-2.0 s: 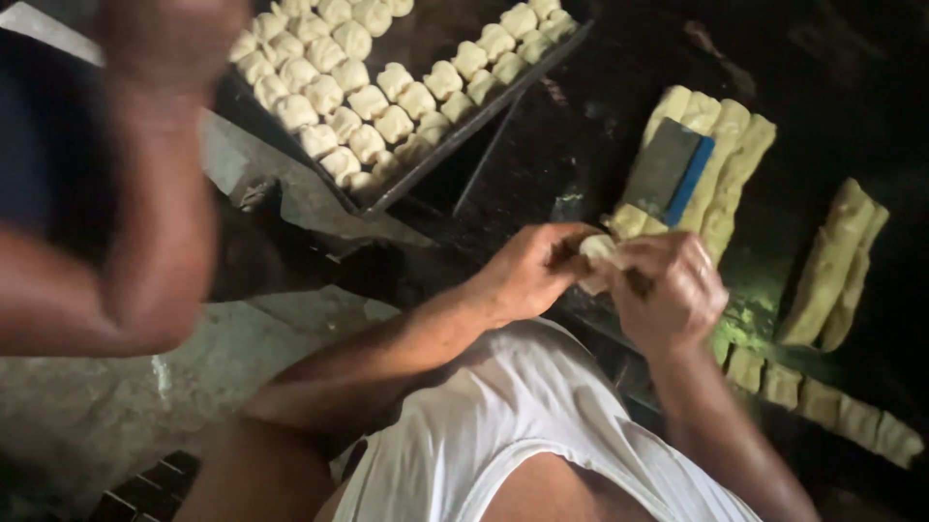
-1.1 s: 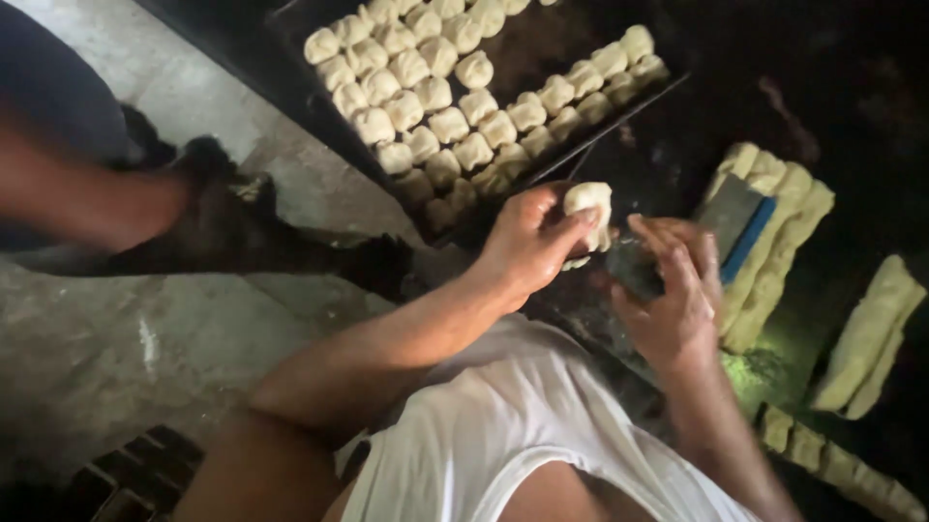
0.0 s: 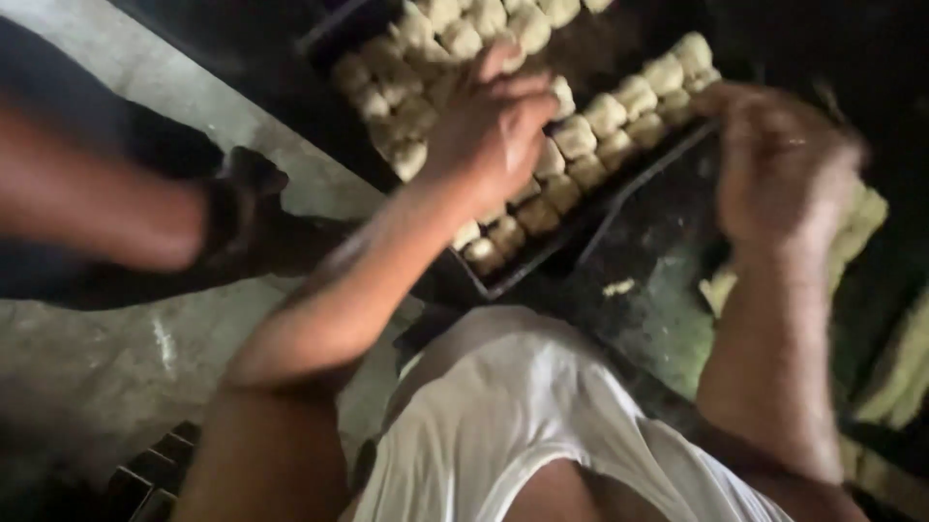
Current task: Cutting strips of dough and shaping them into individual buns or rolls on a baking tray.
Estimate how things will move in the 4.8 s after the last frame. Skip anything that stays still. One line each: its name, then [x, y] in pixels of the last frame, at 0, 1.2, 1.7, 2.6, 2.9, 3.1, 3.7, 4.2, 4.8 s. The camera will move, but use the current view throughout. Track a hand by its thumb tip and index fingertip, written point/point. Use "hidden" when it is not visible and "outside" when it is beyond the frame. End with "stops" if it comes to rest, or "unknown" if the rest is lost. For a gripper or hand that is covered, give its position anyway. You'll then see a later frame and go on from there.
small dough piece: [802, 429] [802, 429] [688, 353] [679, 325] [674, 324] [668, 299] [682, 303] [640, 266] [618, 225]
left hand: [523, 139]/[538, 118] [535, 46]/[558, 22] [699, 365]/[699, 350] [683, 337]/[690, 330] [671, 325]/[662, 327] [675, 298]/[688, 295] [676, 311]/[668, 287] [652, 290]/[657, 251] [613, 247]/[618, 199]
right hand: [728, 117]/[700, 114] [837, 428]/[843, 408] [716, 383]/[718, 368] [705, 343]/[704, 327] [682, 316]/[688, 307] [654, 331]/[688, 312] [693, 307]/[692, 291] [673, 268]/[667, 260] [644, 278]/[645, 253]

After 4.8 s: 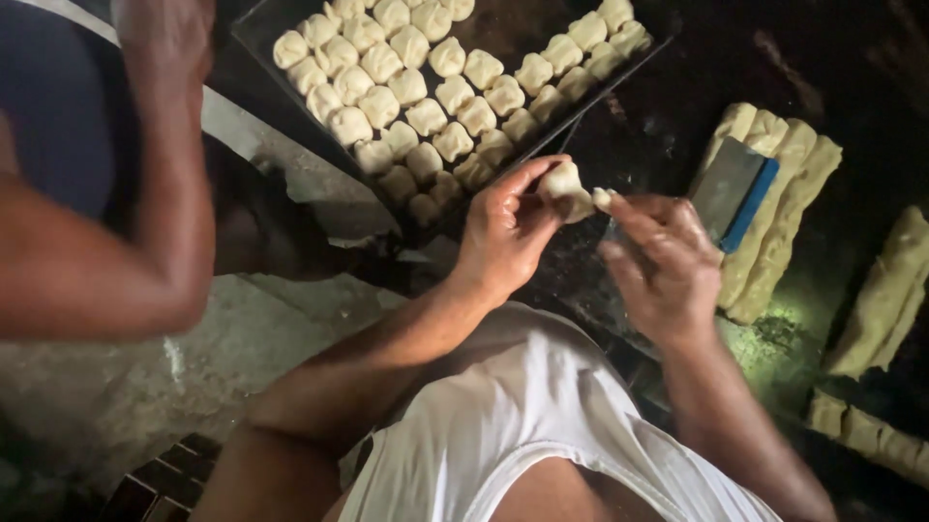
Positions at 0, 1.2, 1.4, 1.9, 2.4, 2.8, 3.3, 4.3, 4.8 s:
small dough piece: [566, 190] [511, 70] [513, 70] [519, 69] stops
small dough piece: [829, 415] [829, 415] [829, 415] [829, 415] [695, 358] [674, 311] [675, 319] [690, 311] [604, 288]
left hand: [564, 213]/[566, 164] [485, 76]/[498, 71] [509, 59]/[522, 58] [590, 90]/[636, 39] [698, 377]/[700, 356] [651, 321]/[674, 291] [664, 329]/[677, 317] [686, 313]/[692, 307] [598, 288]/[571, 295]
right hand: [599, 241]/[596, 216] [638, 34]/[627, 22] [708, 190]/[706, 174] [894, 405]/[887, 375] [734, 386]/[737, 372] [852, 332]/[854, 321] [769, 385]/[781, 369] [707, 296]/[700, 281] [758, 347]/[747, 329]

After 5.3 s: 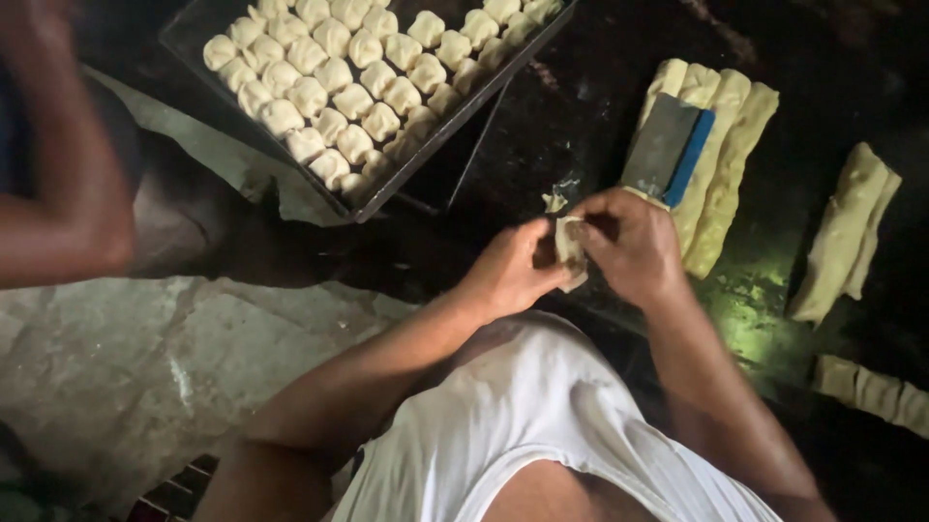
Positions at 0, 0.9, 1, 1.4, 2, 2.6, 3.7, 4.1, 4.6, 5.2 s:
small dough piece: [570, 249] [538, 204] [528, 135] [525, 24] hidden hidden hidden hidden hidden hidden
small dough piece: [838, 378] hidden hidden hidden hidden [836, 368] [712, 319] [694, 310] [648, 287] [634, 258]
left hand: [575, 266]/[561, 207] [510, 215]/[496, 153] [478, 193]/[456, 124] [444, 194]/[439, 158] [488, 219]/[488, 199] [628, 288]/[640, 276] [660, 327]/[643, 316] [651, 329]/[676, 301] [628, 303]/[638, 273] [626, 275]/[631, 251]
right hand: [578, 229]/[581, 211] [539, 207]/[538, 191] [538, 126]/[545, 114] [516, 16]/[518, 13] [627, 57]/[611, 57] [833, 388]/[848, 374] [682, 325]/[674, 290] [681, 341]/[678, 315] [801, 276]/[816, 259] [694, 334]/[689, 294]

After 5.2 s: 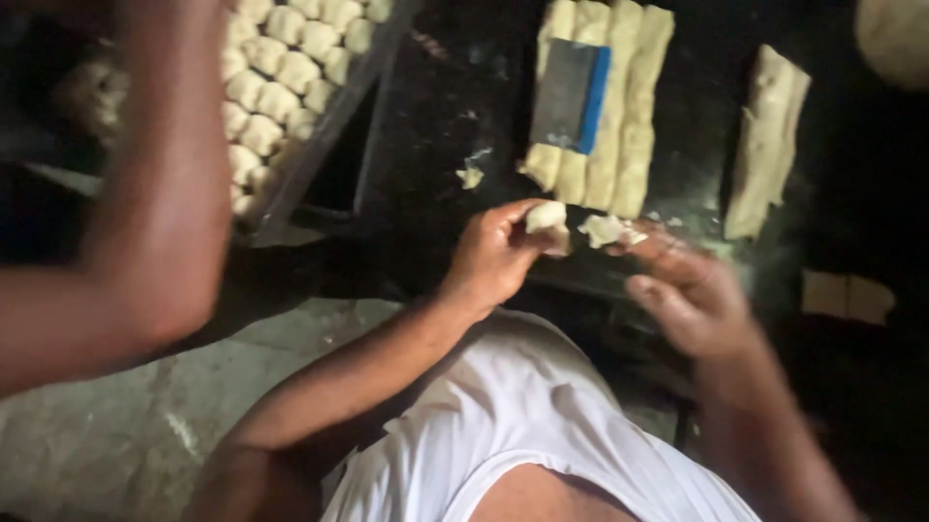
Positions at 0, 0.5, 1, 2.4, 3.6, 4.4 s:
small dough piece: [547, 220] [467, 215] [392, 159] hidden hidden hidden
small dough piece: [824, 294] [824, 294] hidden [791, 327] [577, 298] [454, 270]
left hand: [559, 238]/[561, 213] [475, 227]/[483, 207] [338, 212]/[276, 122] [422, 218]/[429, 199] [551, 293]/[554, 290] [488, 262]/[501, 238]
right hand: [635, 282]/[623, 244] [502, 251]/[498, 244] [406, 156]/[400, 128] [785, 336]/[804, 316] [567, 282]/[573, 266] [504, 279]/[507, 273]

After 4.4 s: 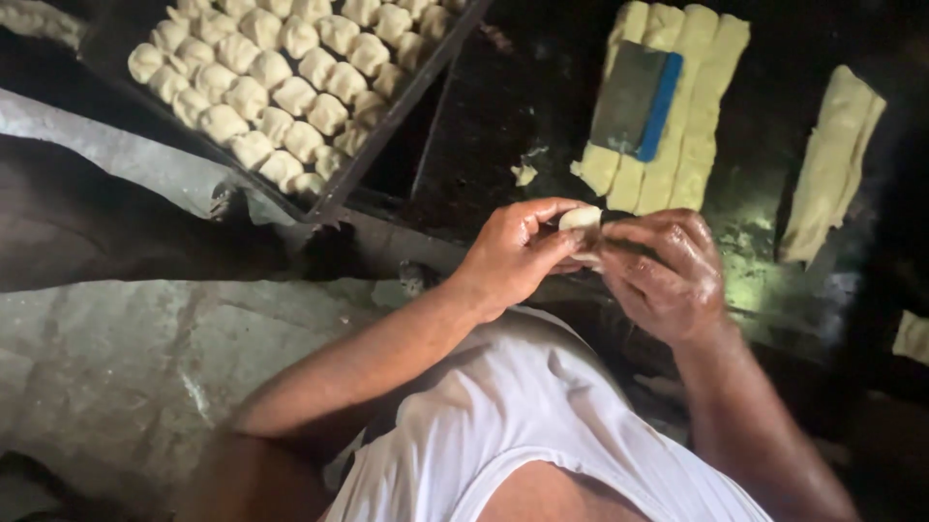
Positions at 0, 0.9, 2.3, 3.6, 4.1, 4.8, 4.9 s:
small dough piece: [581, 229] outside hidden hidden hidden hidden hidden
small dough piece: [913, 338] hidden hidden [673, 268] [610, 247] [530, 234] [513, 220]
left hand: [579, 235]/[592, 214] [383, 175]/[366, 117] [512, 183]/[526, 160] [634, 268]/[636, 266] [571, 252]/[562, 240] [542, 239]/[550, 224] [526, 227]/[544, 208]
right hand: [595, 253]/[605, 247] outside outside [648, 267]/[660, 254] [652, 282]/[668, 272] [549, 233]/[554, 211] [535, 262]/[540, 230]

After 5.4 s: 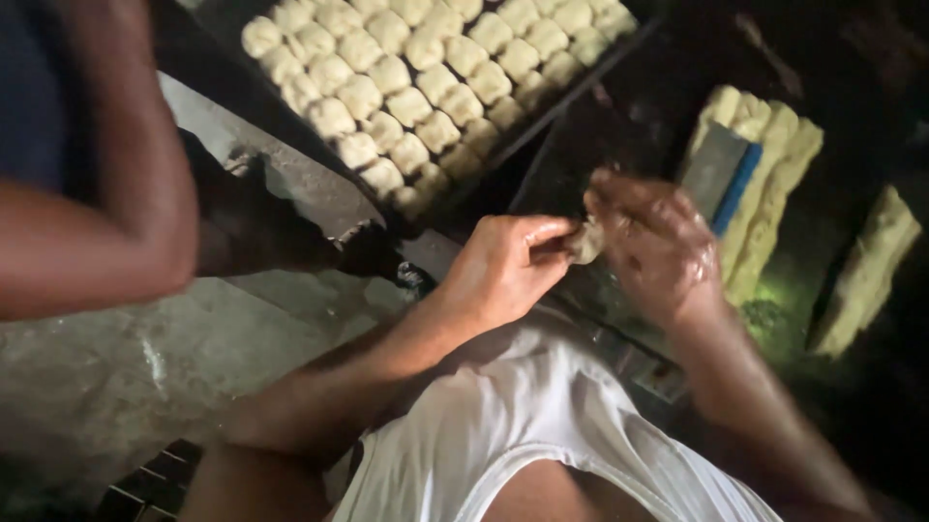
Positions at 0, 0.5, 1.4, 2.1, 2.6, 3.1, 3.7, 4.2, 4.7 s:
small dough piece: [586, 239] outside hidden hidden hidden hidden hidden hidden hidden
long dough strip: [777, 207] [777, 207] [777, 207] [732, 372] [796, 373] [814, 355] [826, 354] [819, 356] [806, 339]
left hand: [568, 257]/[577, 227] [453, 207]/[454, 165] [481, 228]/[488, 198] [700, 260]/[749, 248] [704, 347]/[719, 306] [706, 319]/[717, 306] [687, 301]/[695, 292] [677, 287]/[677, 275] [638, 261]/[636, 246]
right hand: [604, 224]/[591, 211] outside [824, 37]/[828, 19] [808, 430]/[831, 393] [892, 430]/[910, 415] [816, 384]/[828, 364] [735, 350]/[752, 324] [678, 330]/[713, 301] [646, 302]/[673, 265]

